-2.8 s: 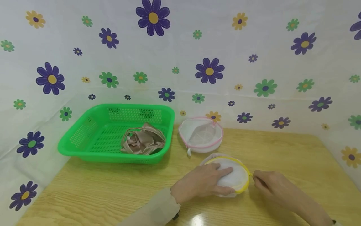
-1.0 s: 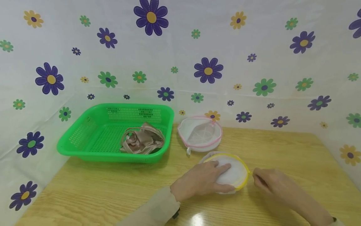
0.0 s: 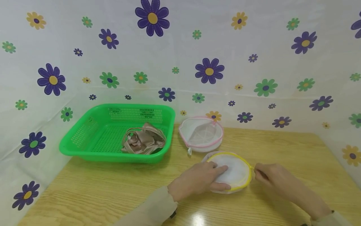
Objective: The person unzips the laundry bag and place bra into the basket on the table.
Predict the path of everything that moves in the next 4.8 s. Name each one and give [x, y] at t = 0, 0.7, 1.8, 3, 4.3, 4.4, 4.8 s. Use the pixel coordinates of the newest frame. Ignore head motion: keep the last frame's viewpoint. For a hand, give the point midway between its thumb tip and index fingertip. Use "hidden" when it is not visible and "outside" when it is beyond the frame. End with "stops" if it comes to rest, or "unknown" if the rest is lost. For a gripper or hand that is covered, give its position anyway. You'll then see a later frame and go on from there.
left hand: [219, 173] [220, 172] [220, 172] [220, 172] [227, 171] stops
right hand: [247, 172] [248, 173] [249, 176] [250, 178] [238, 167] [239, 167] [242, 169]

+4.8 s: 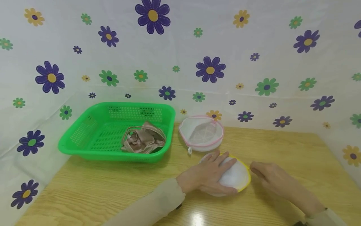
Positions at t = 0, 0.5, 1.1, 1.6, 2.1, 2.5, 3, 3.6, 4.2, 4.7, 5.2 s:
right hand: [243, 168] [245, 171] [245, 172] [246, 173] [245, 174] [246, 175] [246, 175] [247, 176] [248, 177] [249, 179] [250, 180]

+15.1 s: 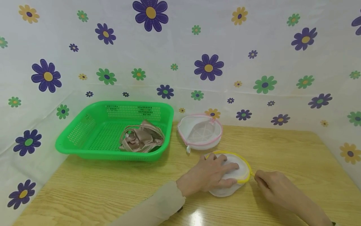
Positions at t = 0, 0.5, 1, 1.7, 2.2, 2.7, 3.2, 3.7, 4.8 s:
right hand: [248, 178] [248, 178] [249, 179] [247, 176] [241, 170] [245, 172] [245, 174] [245, 173] [245, 167]

